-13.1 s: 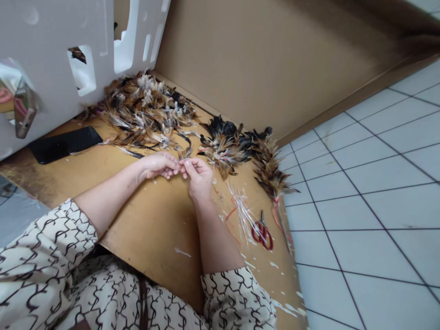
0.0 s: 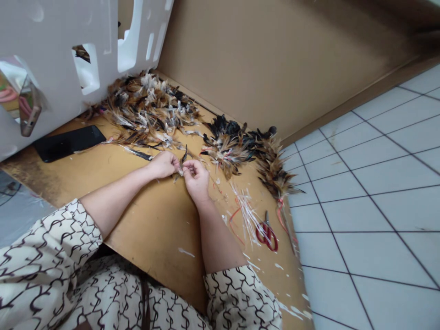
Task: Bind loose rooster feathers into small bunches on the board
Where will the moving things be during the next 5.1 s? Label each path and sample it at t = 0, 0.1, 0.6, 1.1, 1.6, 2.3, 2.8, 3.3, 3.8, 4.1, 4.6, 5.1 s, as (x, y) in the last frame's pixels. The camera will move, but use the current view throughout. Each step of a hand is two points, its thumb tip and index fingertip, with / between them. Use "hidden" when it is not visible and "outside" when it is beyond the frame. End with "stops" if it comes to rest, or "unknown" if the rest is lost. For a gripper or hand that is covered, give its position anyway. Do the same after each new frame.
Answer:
small bunch of rooster feathers: (181, 165) (181, 164) (180, 162) (179, 164) (181, 159) (185, 159) (185, 155) (184, 155) stops
left hand: (175, 171)/(177, 172) (175, 169)/(178, 171) (174, 165)/(177, 166) (173, 167)/(178, 168) (178, 162)/(179, 161) (181, 164)/(181, 162) (184, 164)/(180, 160) (188, 167)/(177, 162) (186, 168)/(178, 162) (182, 166)/(179, 162) (188, 166)/(179, 162) (189, 164)/(179, 162)

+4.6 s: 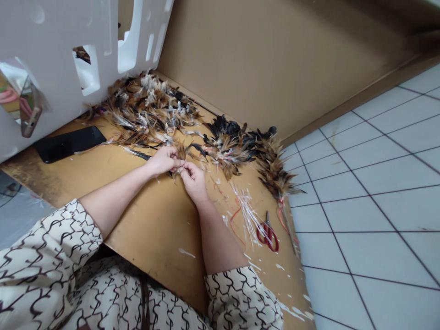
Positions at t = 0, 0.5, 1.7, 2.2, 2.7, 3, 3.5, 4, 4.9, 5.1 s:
small bunch of rooster feathers: (182, 156) (181, 154) (168, 162) (169, 167) (181, 168) (181, 167) (183, 167) (183, 165) (184, 168) (183, 169)
thin brown feather: hidden hidden (177, 168) (177, 175) (187, 160) (192, 163) (194, 164) (196, 163) (190, 163) (188, 164)
left hand: (188, 167)/(179, 162) (189, 165)/(179, 162) (173, 145)/(171, 147) (176, 151)/(174, 154) (184, 164)/(183, 165) (181, 163)/(182, 159) (181, 170)/(187, 165) (181, 168)/(184, 170) stops
right hand: (178, 167)/(176, 170) (177, 167)/(177, 172) (197, 162)/(197, 164) (177, 178)/(174, 179) (186, 169)/(185, 170) (190, 170)/(192, 171) (191, 170)/(195, 168) (192, 169)/(195, 165) (188, 166)/(191, 169) (186, 169)/(188, 171)

